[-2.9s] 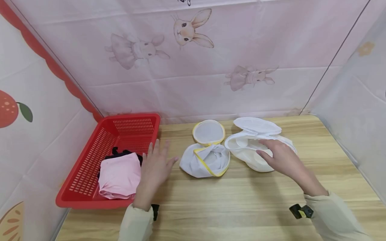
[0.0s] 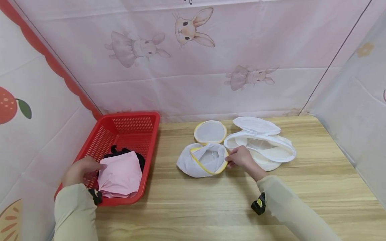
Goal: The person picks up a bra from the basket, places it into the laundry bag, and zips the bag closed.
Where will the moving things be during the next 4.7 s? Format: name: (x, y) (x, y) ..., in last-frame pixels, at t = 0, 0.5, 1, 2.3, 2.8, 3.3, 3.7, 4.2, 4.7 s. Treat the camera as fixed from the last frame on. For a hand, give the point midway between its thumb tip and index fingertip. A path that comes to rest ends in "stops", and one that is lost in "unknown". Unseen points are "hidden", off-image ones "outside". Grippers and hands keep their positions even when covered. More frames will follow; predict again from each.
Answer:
pink bra: (120, 175) (120, 174) (121, 173) hidden (120, 155) (121, 154) (122, 154) (124, 134) (147, 121)
right hand: (224, 159) (221, 152) (218, 150) (221, 142) (221, 144) stops

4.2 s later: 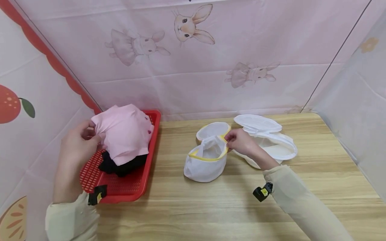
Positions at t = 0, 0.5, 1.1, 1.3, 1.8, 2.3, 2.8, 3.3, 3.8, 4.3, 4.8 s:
pink bra: (124, 133) (146, 119) (190, 127) (195, 131) (200, 135) (206, 140) (208, 142) (211, 149) (211, 152) (207, 152) (205, 149)
white mesh laundry bag with yellow zipper: (206, 161) (206, 161) (205, 165) (206, 166) (206, 167) (208, 170) (208, 171) (209, 173) (208, 175) (205, 173) (207, 170)
left hand: (100, 132) (128, 117) (173, 126) (178, 130) (184, 135) (188, 140) (191, 143) (193, 153) (185, 159) (186, 155) (193, 152)
right hand: (224, 144) (223, 143) (221, 144) (221, 143) (223, 142) (223, 141) (223, 141) (227, 139) (225, 139) (220, 144) (214, 147)

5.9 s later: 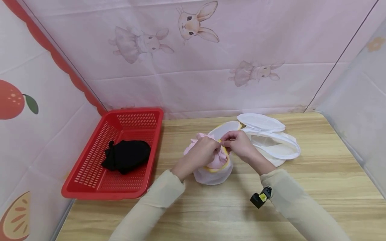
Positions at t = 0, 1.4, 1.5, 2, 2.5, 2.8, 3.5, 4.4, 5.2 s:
pink bra: (215, 155) (211, 150) (211, 150) (211, 150) (211, 150) (212, 147) (218, 150) (219, 154) (218, 149)
white mesh laundry bag with yellow zipper: (214, 170) (222, 161) (222, 161) (222, 162) (223, 162) (221, 164) (221, 168) stops
left hand: (213, 153) (194, 162) (195, 163) (198, 162) (197, 160) (198, 152) (216, 142) (214, 144) (210, 144)
right hand: (218, 143) (232, 136) (232, 136) (230, 137) (229, 138) (227, 139) (220, 142) (218, 144) (223, 145)

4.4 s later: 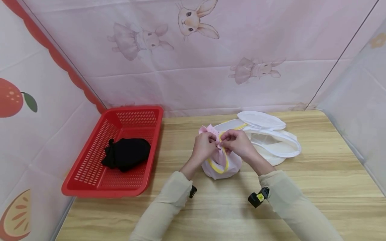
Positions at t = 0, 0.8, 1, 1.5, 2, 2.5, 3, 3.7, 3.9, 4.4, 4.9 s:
pink bra: (219, 153) (218, 148) (218, 148) (222, 147) (219, 143) (217, 137) (207, 136) (205, 141) (205, 143) (207, 145) (208, 147)
white mesh laundry bag with yellow zipper: (221, 167) (221, 166) (223, 166) (224, 166) (220, 162) (207, 152) (209, 155) (211, 154) stops
left hand: (214, 142) (210, 143) (202, 146) (202, 151) (197, 139) (193, 125) (183, 126) (182, 131) (183, 133) (191, 136) (195, 139)
right hand: (218, 143) (223, 143) (226, 142) (230, 143) (229, 142) (231, 141) (234, 136) (233, 133) stops

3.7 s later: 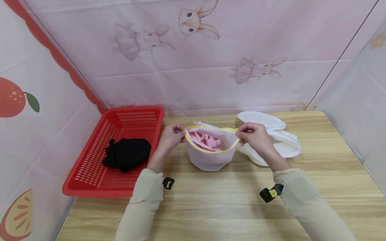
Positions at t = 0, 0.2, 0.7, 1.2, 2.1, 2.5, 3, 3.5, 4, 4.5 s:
pink bra: (206, 141) (206, 143) (207, 144) (209, 146) (207, 148) (207, 148) (209, 150) stops
left hand: (183, 131) (183, 133) (192, 136) (196, 139) (183, 146) (183, 146) (187, 152) (185, 140) (185, 138) (189, 138)
right hand: (233, 133) (233, 133) (231, 133) (231, 133) (230, 136) (231, 145) (235, 140) (241, 134) stops

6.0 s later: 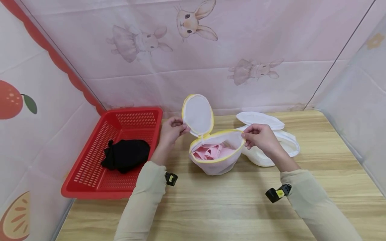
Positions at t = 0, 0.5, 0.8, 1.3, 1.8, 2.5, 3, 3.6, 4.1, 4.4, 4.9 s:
white mesh laundry bag with yellow zipper: (216, 156) (216, 155) (215, 156) (216, 155) (215, 152) stops
left hand: (183, 124) (183, 126) (183, 133) (185, 136) (188, 144) (190, 150) (191, 153) (188, 141) stops
right hand: (239, 135) (238, 134) (238, 133) (238, 133) (237, 133) (237, 134) (238, 134) (237, 141) (236, 139) (234, 137) (232, 144)

